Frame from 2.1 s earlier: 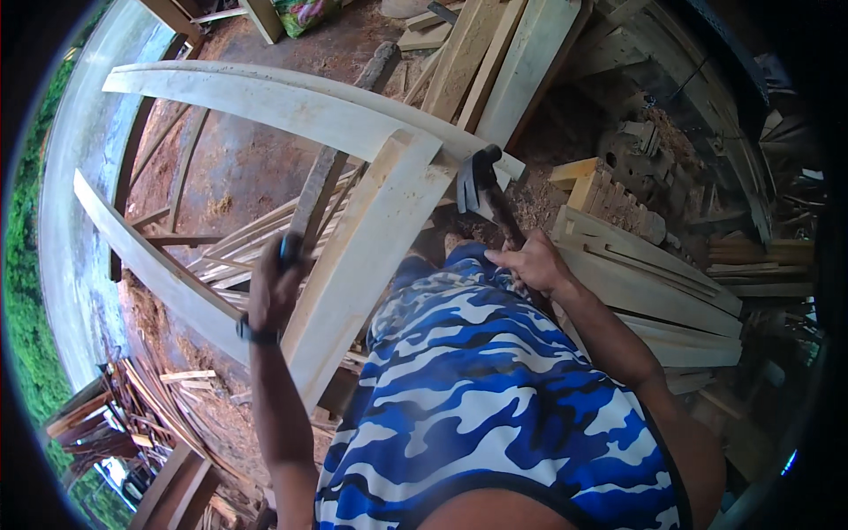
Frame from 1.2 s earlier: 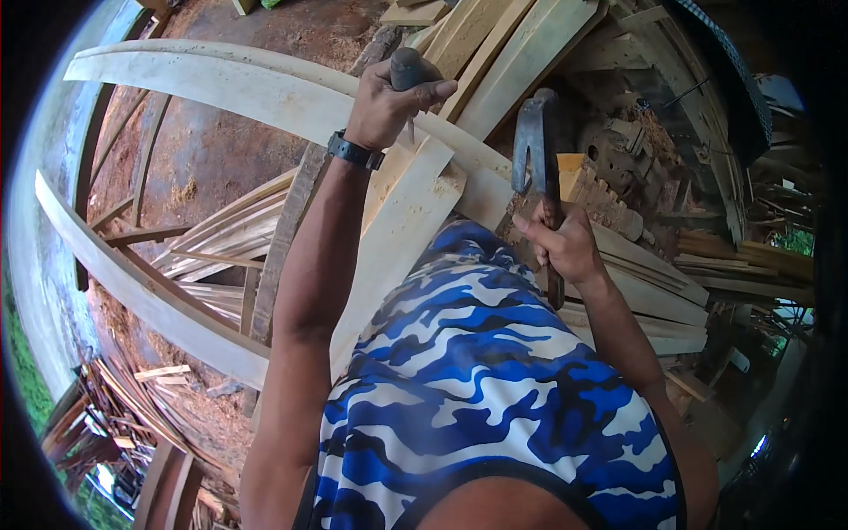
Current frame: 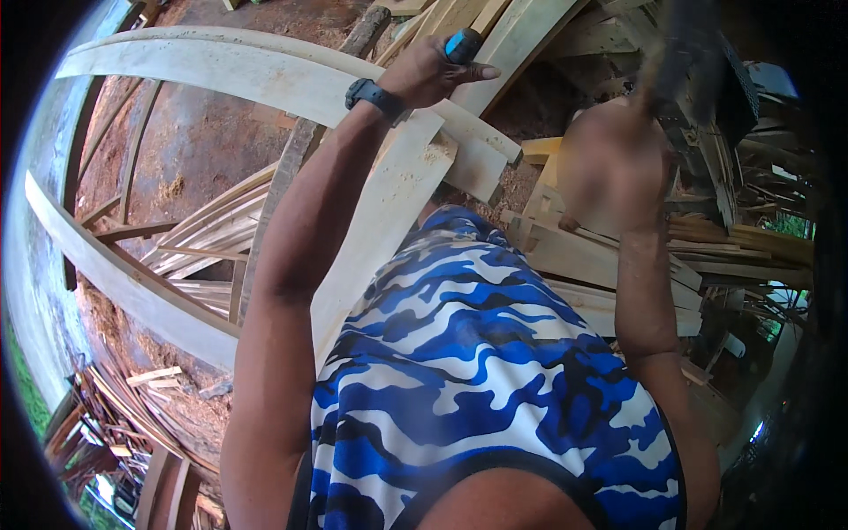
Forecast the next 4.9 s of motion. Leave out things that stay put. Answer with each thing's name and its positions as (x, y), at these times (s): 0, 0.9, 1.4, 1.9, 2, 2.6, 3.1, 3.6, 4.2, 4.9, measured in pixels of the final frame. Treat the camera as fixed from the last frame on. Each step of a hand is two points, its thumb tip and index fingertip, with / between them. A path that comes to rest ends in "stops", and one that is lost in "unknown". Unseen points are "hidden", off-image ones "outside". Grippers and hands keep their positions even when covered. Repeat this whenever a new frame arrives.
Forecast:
claw hammer with wooden handle: (669, 66) (558, 91) (452, 107) (402, 142) (414, 134) (536, 112) (554, 129) (554, 109) (533, 26) (420, 62)
chisel with blue and black handle: (458, 50) (413, 88) (397, 96) (381, 105) (391, 102) (373, 32) (415, 55) (413, 59) (414, 64) (387, 91)
left hand: (493, 84)/(455, 74) (446, 109)/(441, 88) (425, 100)/(419, 88) (423, 112)/(411, 106) (425, 111)/(415, 109) (418, 16)/(408, 30) (457, 68)/(428, 75) (459, 76)/(434, 81) (456, 82)/(442, 76) (423, 98)/(428, 85)
right hand: (580, 117)/(585, 136) (528, 132)/(530, 124) (502, 141)/(515, 135) (490, 160)/(485, 148) (494, 161)/(493, 148) (530, 173)/(547, 183) (532, 183)/(550, 201) (532, 170)/(554, 181) (506, 96)/(518, 85) (488, 120)/(495, 99)

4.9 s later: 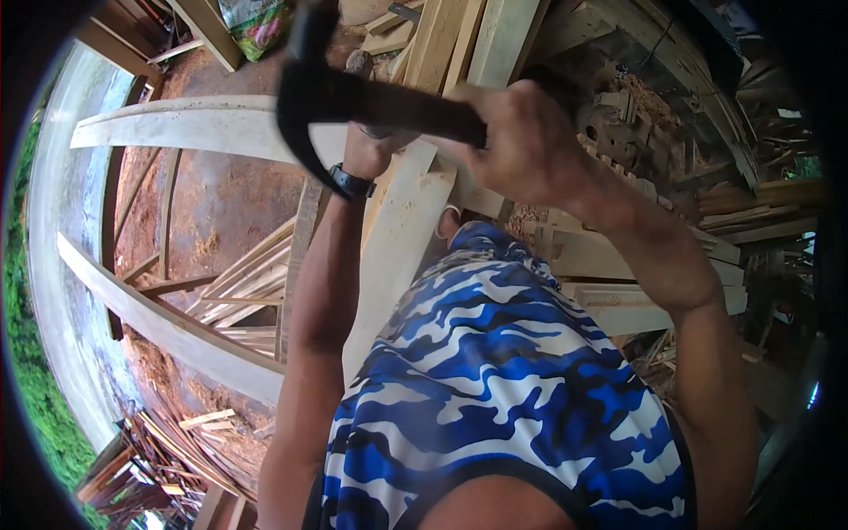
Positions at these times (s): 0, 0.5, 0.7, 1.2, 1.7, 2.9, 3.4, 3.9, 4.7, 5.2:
claw hammer with wooden handle: (384, 103) (421, 112) (393, 134) (448, 112) (501, 94) (436, 98) (399, 83) (408, 96) (487, 110) (478, 99)
chisel with blue and black handle: (376, 131) (358, 128) (350, 127) (331, 124) (370, 92) hidden (377, 119) (382, 123) (383, 78) (389, 85)
left hand: (411, 131)/(412, 118) (417, 136)/(414, 122) (420, 146)/(418, 128) (352, 91)/(352, 103) (412, 87)/(392, 105) (425, 110)/(411, 83) (412, 123)/(405, 123) (414, 128)/(415, 120) (409, 95)/(412, 87) (419, 96)/(410, 94)
right hand: (457, 141)/(461, 119) (470, 150)/(477, 137) (468, 148)/(469, 135) (491, 152)/(501, 143) (513, 145)/(517, 129) (485, 126)/(493, 112) (459, 130)/(467, 115) (449, 154)/(455, 136) (511, 179)/(526, 163) (502, 162)/(517, 146)

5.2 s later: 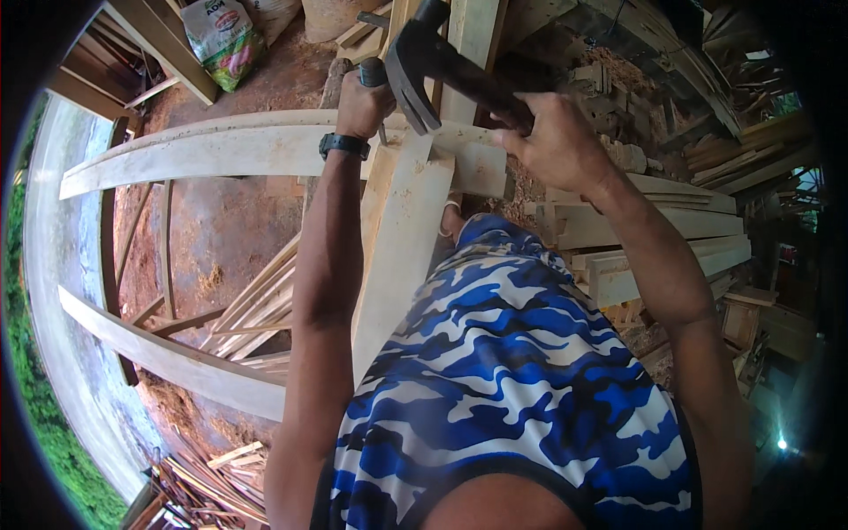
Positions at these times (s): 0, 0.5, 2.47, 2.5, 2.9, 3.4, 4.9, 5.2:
claw hammer with wooden handle: (464, 77) (409, 84) (409, 209) (405, 216) (423, 212) (424, 224) (414, 179) (420, 199)
chisel with blue and black handle: (374, 82) (371, 103) (375, 174) (372, 175) (320, 134) (348, 145) (367, 150) (384, 158)
left hand: (405, 88)/(395, 88) (398, 98)/(392, 89) (397, 150)/(389, 158) (397, 152)/(390, 160) (334, 107)/(339, 119) (381, 122)/(372, 133) (398, 130)/(391, 141) (410, 137)/(404, 147)
right hand: (498, 131)/(508, 115) (462, 111)/(463, 102) (467, 208)/(467, 196) (466, 207)/(466, 196) (479, 211)/(478, 203) (473, 221)/(478, 209) (485, 169)/(489, 161) (486, 177)/(487, 170)

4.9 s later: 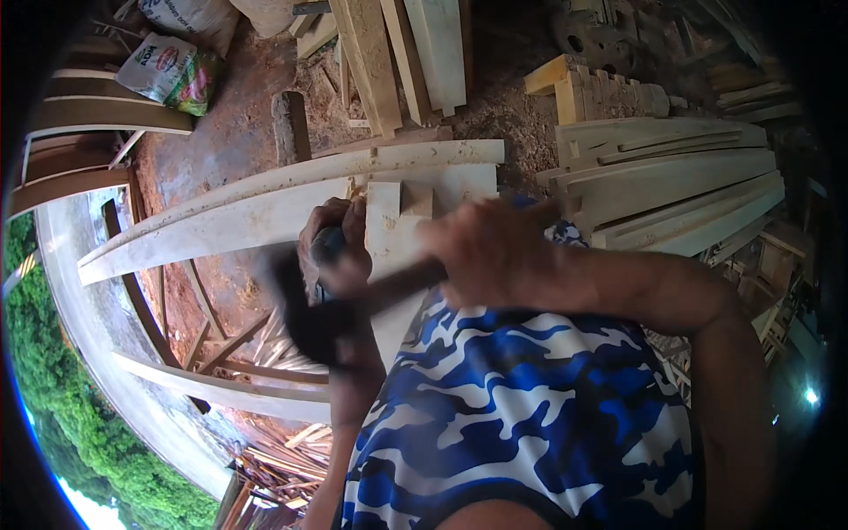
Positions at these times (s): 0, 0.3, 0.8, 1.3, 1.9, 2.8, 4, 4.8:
claw hammer with wooden handle: (378, 297) (390, 309) (408, 291) (402, 296) (377, 294) (421, 287) (450, 276) (595, 242)
chisel with blue and black handle: (331, 240) (349, 252) (351, 259) (327, 242) (333, 252) (291, 191) (320, 149) (383, 164)
left hand: (357, 202)/(353, 217) (370, 214)/(366, 230) (351, 222)/(354, 229) (348, 224)/(340, 233) (359, 223)/(351, 233) (317, 191)/(307, 188) (341, 162)/(320, 144) (446, 165)/(408, 167)
right hand: (456, 256)/(459, 244) (459, 259)/(460, 248) (468, 267)/(466, 254) (467, 276)/(461, 260) (447, 262)/(450, 253) (480, 276)/(471, 260) (498, 278)/(492, 257) (554, 292)/(562, 288)

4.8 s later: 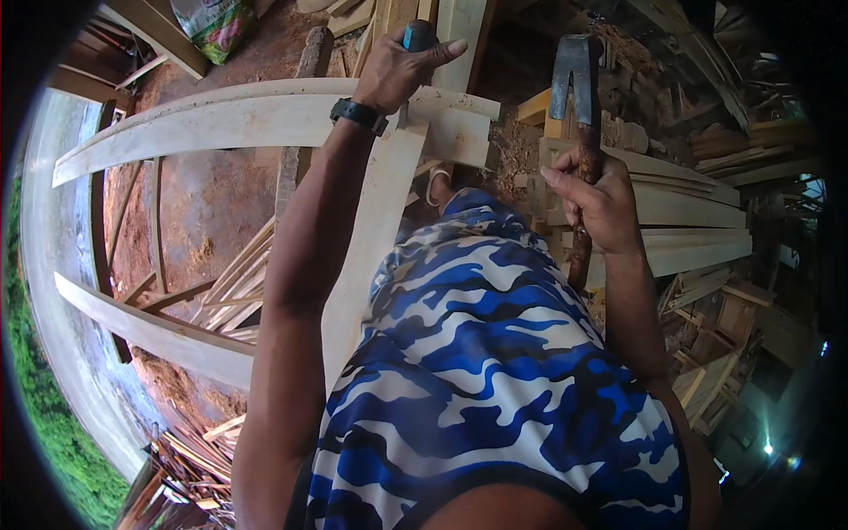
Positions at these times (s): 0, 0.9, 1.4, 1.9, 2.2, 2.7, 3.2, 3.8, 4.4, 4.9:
claw hammer with wooden handle: (586, 122) (575, 47) (561, 49) (459, 69) (475, 82) (516, 96) (546, 44) (414, 62) (417, 88) (335, 52)
chisel with blue and black handle: (415, 46) (424, 50) (416, 63) (398, 57) (388, 54) (408, 57) (404, 58) (384, 91) (371, 100) (368, 112)
left hand: (467, 52)/(430, 62) (475, 61)/(450, 56) (454, 83)/(436, 68) (460, 95)/(431, 77) (423, 69)/(411, 61) (437, 65)/(429, 70) (440, 81)/(436, 78) (422, 105)/(407, 103) (407, 97)/(403, 85) (407, 111)/(407, 102)
right hand: (549, 170)/(556, 176) (522, 84)/(537, 68) (517, 81)/(529, 70) (500, 111)/(512, 98) (497, 146)/(513, 141) (507, 157)/(521, 152) (505, 106)/(519, 105) (486, 124)/(491, 107) (490, 125)/(484, 99) (456, 112)/(451, 87)

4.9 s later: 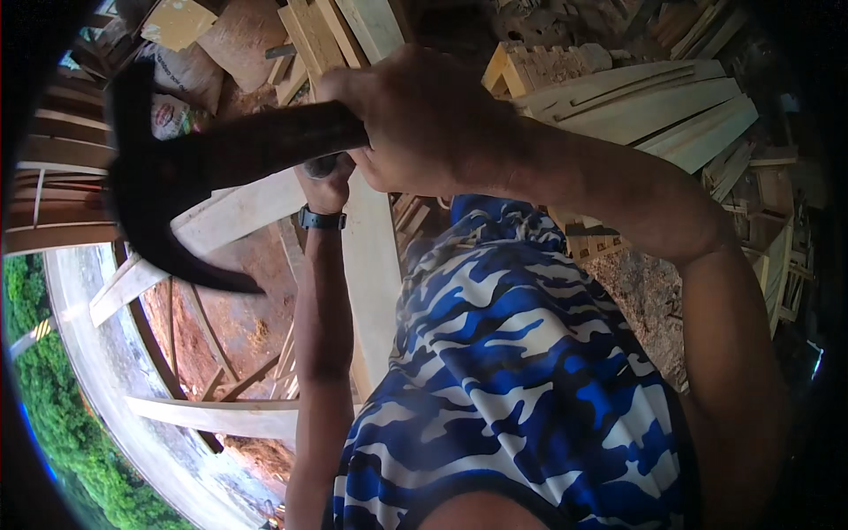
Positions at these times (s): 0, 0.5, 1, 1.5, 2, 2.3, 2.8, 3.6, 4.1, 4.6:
claw hammer with wooden handle: (245, 148) (358, 138) (317, 157) (386, 115) (460, 70) (448, 69) (420, 20) (372, 118) (313, 130) (268, 148)
chisel with blue and black handle: (321, 166) (316, 156) (312, 146) (307, 135) (324, 108) (327, 110) (366, 105) (346, 134) (334, 153) (339, 160)
left hand: (351, 149)/(350, 141) (358, 145)/(350, 135) (358, 151)/(358, 137) (323, 99)/(325, 110) (357, 93)/(351, 112) (363, 110)/(366, 102) (402, 103)/(380, 118) (359, 127)/(343, 103) (367, 139)/(354, 119) (372, 150)/(368, 138)
right hand: (366, 139)/(354, 119) (406, 130)/(398, 114) (395, 131)/(384, 118) (444, 134)/(446, 122) (479, 116)/(489, 112) (474, 118)/(482, 113) (405, 79)/(424, 68) (434, 120)/(430, 103) (399, 134)/(398, 110) (397, 147)/(396, 127)

